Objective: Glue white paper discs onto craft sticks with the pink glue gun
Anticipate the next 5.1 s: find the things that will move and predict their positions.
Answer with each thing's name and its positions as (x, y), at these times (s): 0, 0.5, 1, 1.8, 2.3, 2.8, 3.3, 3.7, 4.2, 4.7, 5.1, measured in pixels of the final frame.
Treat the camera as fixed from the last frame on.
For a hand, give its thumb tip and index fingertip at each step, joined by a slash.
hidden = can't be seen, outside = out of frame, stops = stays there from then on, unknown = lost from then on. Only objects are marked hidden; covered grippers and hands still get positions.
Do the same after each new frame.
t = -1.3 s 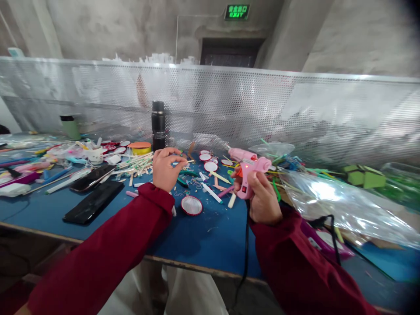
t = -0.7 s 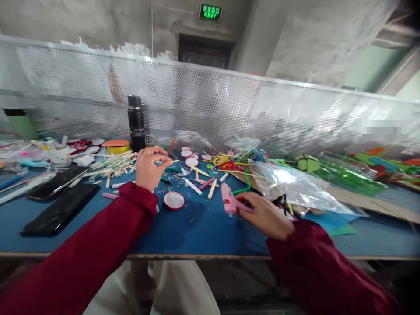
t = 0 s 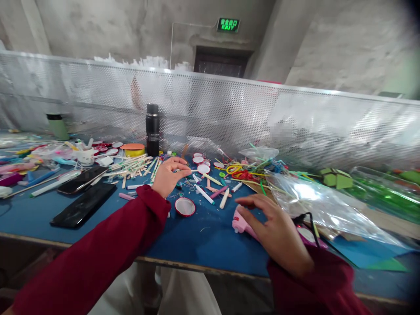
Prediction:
pink glue gun: (241, 222) hidden hidden hidden (257, 230) stops
white paper disc with red rim: (185, 207) (185, 207) (185, 207) (185, 207) (185, 206) (186, 206) (184, 195) (181, 197) (183, 217) (184, 224) (184, 224)
thin pale blue stick: (191, 171) (193, 167) (193, 172) (204, 174) (194, 186) (192, 186) (198, 185) (202, 191) (204, 191) stops
left hand: (191, 170)/(190, 170) (189, 169)/(188, 168) (191, 172)/(189, 171) (187, 170)/(188, 170) (181, 197)/(173, 199) (177, 199)/(173, 201) (178, 188)/(173, 194) (177, 189)/(173, 192) (184, 205)/(180, 207) (184, 206)/(180, 210) (192, 200)/(184, 201)
right hand: (236, 206)/(234, 202) (199, 170)/(199, 169) (199, 171)/(198, 172) (205, 169)/(206, 170) (196, 183)/(199, 185) (194, 184)/(196, 187) (203, 180)/(205, 183) (205, 178)/(208, 181) (208, 176)/(211, 181) stops

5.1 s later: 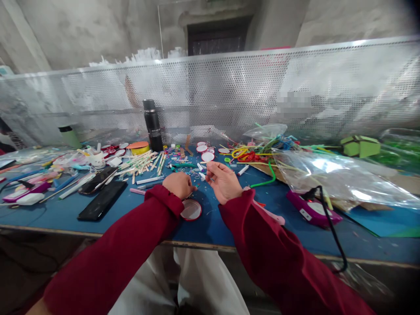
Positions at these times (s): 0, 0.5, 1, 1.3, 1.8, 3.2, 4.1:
thin pale blue stick: (203, 175) (205, 175) (201, 162) (199, 164) (198, 165) stops
flat wooden craft stick: (195, 188) (194, 183) (192, 177) (186, 182) (186, 180) (186, 183) (186, 184)
left hand: (196, 188)/(189, 190) (194, 185)/(193, 187) (194, 167)/(191, 170) (194, 169)/(193, 168) (193, 168)/(193, 167) (194, 171)/(192, 169) (194, 172)/(191, 170)
right hand: (207, 162)/(210, 167) (210, 161)/(212, 165) (205, 163)/(208, 164) (203, 165)/(205, 164) (204, 166)/(204, 166) (201, 170)/(199, 171) (200, 170)/(198, 172)

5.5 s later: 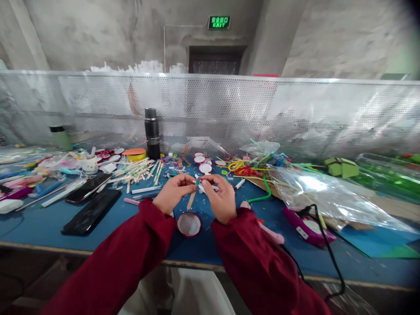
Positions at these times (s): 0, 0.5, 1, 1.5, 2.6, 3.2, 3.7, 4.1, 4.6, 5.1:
flat wooden craft stick: (191, 199) (190, 200) (191, 199) (191, 198) (192, 197) (193, 196) (192, 194) (192, 195) (192, 196) (189, 185)
left hand: (201, 186)/(195, 183) (202, 188)/(196, 185) (203, 187)/(196, 184) (202, 185)/(196, 184) (202, 187)/(196, 191) (200, 185)/(195, 188) (198, 184)/(194, 187) (198, 185)/(194, 187) (199, 185)/(194, 187) (192, 176)/(188, 177)

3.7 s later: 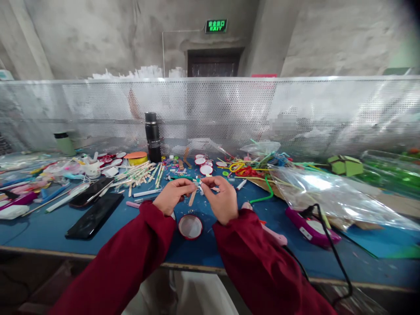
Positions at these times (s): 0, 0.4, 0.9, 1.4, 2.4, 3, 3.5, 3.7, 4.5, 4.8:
pink glue gun: (262, 224) (262, 224) (262, 224) (262, 224) (262, 224) (262, 224) (262, 224) (254, 227) (233, 218) (203, 202)
flat wooden craft stick: (192, 197) (193, 198) (193, 198) (189, 188) (192, 196) (193, 198) (189, 189) stops
left hand: (198, 186)/(194, 190) (198, 188)/(194, 190) (199, 187)/(195, 190) (191, 179)/(188, 180) (195, 187)/(189, 189) (195, 187)/(189, 190) (189, 179)/(184, 183) (189, 178)/(183, 183) (190, 178)/(185, 183) (190, 178)/(187, 183)
right hand: (203, 184)/(202, 182) (203, 183)/(202, 183) (203, 183)/(202, 184) (205, 184)/(204, 181) (195, 175)/(195, 178) (195, 176)/(196, 180) (264, 225)/(263, 219) (263, 233)/(259, 225) (232, 213)/(226, 210) (215, 203)/(209, 209)

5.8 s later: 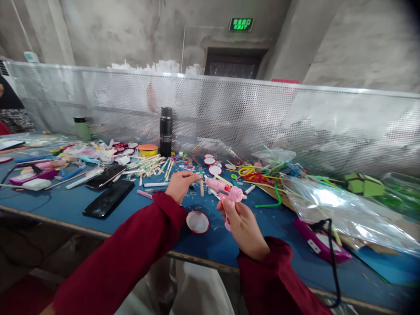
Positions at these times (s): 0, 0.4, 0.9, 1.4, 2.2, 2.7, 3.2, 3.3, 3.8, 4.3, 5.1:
pink glue gun: (228, 192) (228, 195) (227, 198) (228, 202) (227, 201) (228, 193) (229, 199) (228, 200) (263, 216) (261, 230) hidden
right hand: (224, 199)/(220, 211) (223, 201)/(220, 214) (223, 203)/(221, 219) (224, 209)/(224, 225) (223, 206)/(223, 222) (224, 200)/(224, 215) (226, 205)/(225, 223) (226, 207)/(226, 226) (264, 226)/(261, 218) (276, 243)/(271, 228) (210, 169)/(209, 176)

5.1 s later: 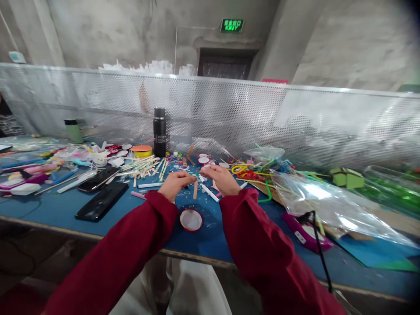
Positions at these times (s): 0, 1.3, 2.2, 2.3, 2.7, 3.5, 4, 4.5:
white paper disc with red rim: (191, 220) (184, 189) (191, 177) (193, 182) (194, 183) (193, 182) (193, 181) (190, 177)
flat wooden craft stick: (196, 189) (208, 176) (202, 168) (201, 169) (200, 170) (199, 170) (199, 169) hidden
left hand: (199, 178)/(194, 182) (191, 195)/(184, 183) (188, 176)/(182, 174) (190, 179)/(184, 177) (191, 180)/(185, 179) (191, 179)/(185, 178) (191, 176)/(184, 176) (188, 171)/(180, 172)
right hand: (202, 168)/(201, 175) (218, 161)/(218, 167) (208, 157)/(208, 161) (206, 158)/(206, 162) (204, 161)/(203, 166) (201, 163)/(201, 167) (202, 161)/(201, 167) (196, 165)/(195, 169)

